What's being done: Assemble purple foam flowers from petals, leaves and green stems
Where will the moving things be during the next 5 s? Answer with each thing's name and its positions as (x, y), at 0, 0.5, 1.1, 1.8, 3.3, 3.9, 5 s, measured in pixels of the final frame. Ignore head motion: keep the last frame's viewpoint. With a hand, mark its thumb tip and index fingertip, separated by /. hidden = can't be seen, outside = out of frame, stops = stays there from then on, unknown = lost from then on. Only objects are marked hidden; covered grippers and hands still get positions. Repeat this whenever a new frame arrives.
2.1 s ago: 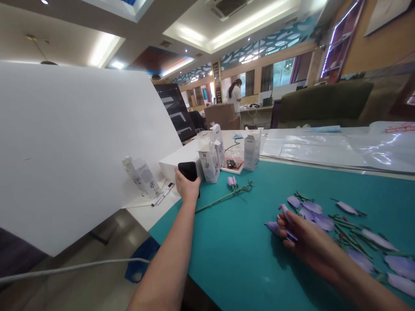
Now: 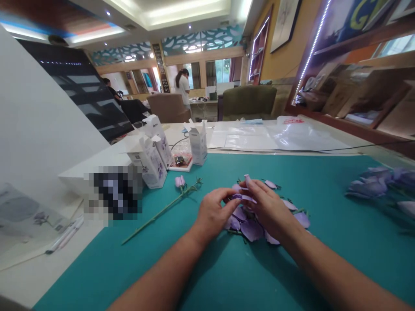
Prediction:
purple flower base: (237, 198) (230, 198) (231, 195) stops
small pale pink flower core: (247, 180) (248, 184) (246, 188) (239, 193) (228, 181) stops
left hand: (239, 201)/(240, 197) (234, 190)/(234, 190) (236, 202)/(237, 190) (234, 203)/(237, 192) (232, 190)/(232, 188) (231, 188)/(233, 187) (232, 192)/(232, 189)
right hand: (248, 179)/(241, 185) (246, 182)/(242, 183) (242, 188)/(245, 188) (239, 195)/(238, 194) (254, 183)/(247, 183) (255, 195)/(247, 195) (263, 214)/(255, 207)

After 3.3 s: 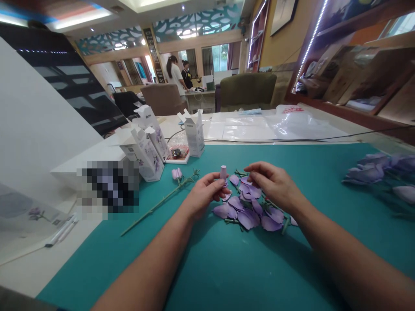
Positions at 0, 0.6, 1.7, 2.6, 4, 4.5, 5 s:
small pale pink flower core: (224, 172) (223, 172) (224, 173) (231, 180) (233, 183) (235, 181) (218, 169)
small purple foam petal: hidden hidden (251, 190) (240, 185) (241, 187) (241, 186) (227, 172)
left hand: (228, 181)/(228, 178) (227, 178)/(229, 178) (228, 183)/(229, 179) (235, 188)/(235, 179) (234, 190)/(238, 180) (235, 188)/(238, 180) (223, 179)/(224, 173)
right hand: (250, 173)/(244, 173) (251, 185)/(244, 185) (259, 203)/(251, 197) (243, 183)/(252, 185) (243, 184)/(253, 186) (241, 178)/(246, 182) (249, 202)/(247, 206)

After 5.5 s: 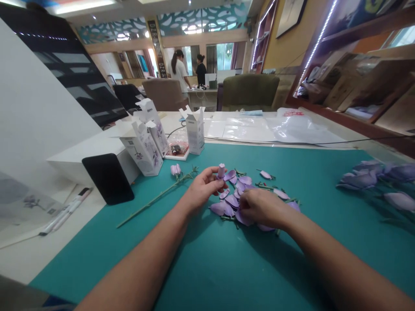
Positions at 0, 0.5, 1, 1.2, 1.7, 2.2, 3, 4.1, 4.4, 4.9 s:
purple flower base: (220, 178) (225, 183) (228, 188) (228, 189) (229, 190) (228, 190) (227, 184) (219, 180) (220, 181) (224, 183)
small pale pink flower core: (222, 169) (231, 179) (234, 189) (234, 190) hidden hidden hidden hidden hidden hidden
small purple foam petal: (230, 175) (234, 189) (239, 200) (239, 200) (240, 203) (240, 203) (232, 198) (215, 171) (216, 172) (217, 178)
small purple foam petal: hidden (240, 181) (243, 181) (241, 183) (239, 185) (238, 186) (239, 182) (224, 176) (225, 179) (229, 188)
left hand: (226, 182)/(226, 173) (232, 189)/(235, 179) (231, 195)/(238, 187) (229, 195)/(238, 187) (229, 197)/(238, 188) (228, 197)/(237, 190) (228, 192)/(236, 180) (221, 180)/(224, 173) (224, 181)/(229, 174) (228, 182)/(231, 177)
right hand: (249, 211)/(246, 215) (246, 183)/(246, 185) (249, 180)/(249, 183) (249, 183)/(249, 186) (248, 183)/(248, 190) (247, 184)/(247, 192) (248, 181)/(240, 180) (244, 201)/(247, 203) (250, 214)/(249, 210) (250, 200)/(251, 206)

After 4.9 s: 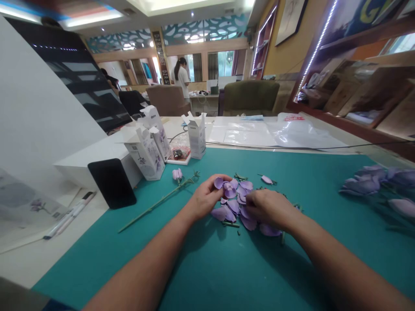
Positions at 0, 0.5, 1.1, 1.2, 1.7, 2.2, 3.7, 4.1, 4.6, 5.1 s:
purple flower base: (225, 188) (227, 193) (227, 192) (228, 193) (229, 195) (231, 194) (234, 201) stops
small purple foam petal: (219, 183) (223, 187) (222, 187) (223, 188) (225, 190) (227, 191) stops
small purple foam petal: (230, 194) (233, 204) (234, 202) (234, 203) (236, 203) (236, 203) (235, 203) (236, 202) (233, 198) (234, 199)
small purple foam petal: (248, 198) (243, 187) (243, 187) (243, 187) (242, 188) (241, 189) (239, 193) (240, 192) (237, 188) (238, 189)
left hand: (229, 187)/(232, 182) (231, 190)/(236, 185) (232, 189)/(237, 183) (232, 190)/(237, 183) (233, 192)/(237, 186) (232, 193)/(236, 186) (231, 199)/(241, 199) (231, 200)/(244, 197) (232, 198)/(239, 198) (233, 199)/(239, 198)
right hand: (252, 206)/(253, 212) (252, 186)/(247, 187) (251, 185)/(253, 191) (251, 185)/(253, 191) (252, 185)/(252, 194) (250, 185)/(251, 197) (234, 208)/(227, 190) (235, 204)/(229, 191) (240, 188)/(234, 185) (242, 188)/(236, 189)

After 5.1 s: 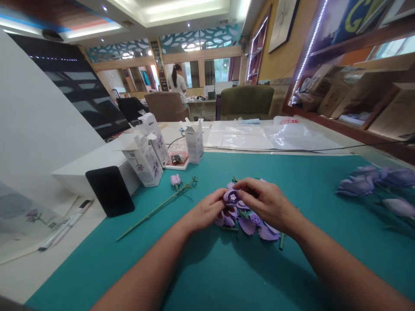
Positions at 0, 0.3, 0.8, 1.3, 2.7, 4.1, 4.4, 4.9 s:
purple flower base: (231, 203) (226, 193) (223, 189) stops
small pale pink flower core: (232, 197) (228, 182) (223, 177) stops
small purple foam petal: (227, 197) (224, 186) (219, 182) stops
small purple foam petal: (231, 203) (228, 189) (223, 185) (221, 184) (222, 183) (222, 186) stops
small purple foam petal: (235, 194) (232, 183) (227, 178) stops
large purple foam petal: hidden hidden hidden (258, 199) (234, 191) stops
left hand: (230, 203)/(236, 202) (229, 197)/(231, 196) (224, 192)/(227, 190) (222, 192)/(227, 189) (227, 192)/(227, 188) (226, 197)/(226, 193) stops
right hand: (239, 192)/(233, 193) (245, 183)/(241, 184) (266, 193)/(261, 193) (255, 197)/(256, 198) (235, 190)/(240, 194) (233, 191)/(239, 195) stops

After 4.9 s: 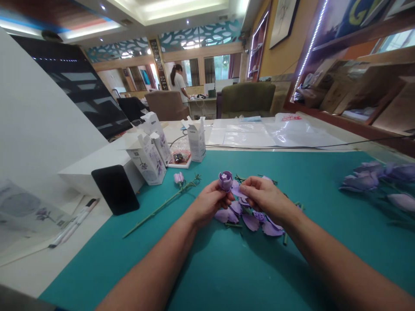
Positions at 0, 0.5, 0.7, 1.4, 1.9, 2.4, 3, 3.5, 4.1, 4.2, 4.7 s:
purple flower base: (225, 187) (223, 185) (222, 185) (219, 184) (223, 189) (227, 192) (230, 194) (231, 195) (227, 190) (224, 188) (222, 188)
small pale pink flower core: (224, 176) (222, 172) (221, 172) (216, 170) (222, 177) (226, 181) (230, 183) (231, 184) (225, 179) (221, 176) (220, 176)
small purple foam petal: (220, 181) (218, 177) (218, 177) (213, 175) (218, 182) (223, 186) (226, 188) (227, 189) (222, 184) (219, 181) (218, 181)
small purple foam petal: (226, 184) (223, 180) (223, 180) (218, 178) (223, 185) (227, 190) (231, 192) (232, 193) (226, 186) (223, 185) (222, 185)
small purple foam petal: (229, 176) (227, 173) (226, 173) (221, 171) (227, 177) (231, 181) (234, 183) (236, 184) (231, 179) (228, 177) (226, 178)
large purple foam petal: (237, 189) (235, 188) (234, 188) (233, 190) (236, 201) (240, 206) (243, 208) (243, 210) (235, 204) (233, 203) (232, 203)
large purple foam petal: hidden hidden hidden (256, 196) (249, 188) (244, 191) (245, 196) (244, 197) (243, 188) (240, 187) (237, 186)
left hand: (231, 193)/(230, 190) (227, 190)/(230, 182) (227, 190)/(230, 184) (222, 190)/(228, 180) (225, 195)/(234, 186) (230, 199)/(238, 191) (232, 202)/(235, 197) (232, 202)/(235, 199) (231, 190)/(231, 190) (228, 189)/(230, 188) (227, 191)/(230, 188)
right hand: (237, 190)/(243, 192) (234, 188)/(241, 191) (234, 187)/(240, 191) (256, 195)/(257, 194) (254, 188)/(256, 189) (243, 188)/(247, 187) (243, 191)/(245, 190) (243, 192)/(245, 191) (251, 173)/(250, 181) (255, 176)/(254, 182) (251, 186)/(245, 184)

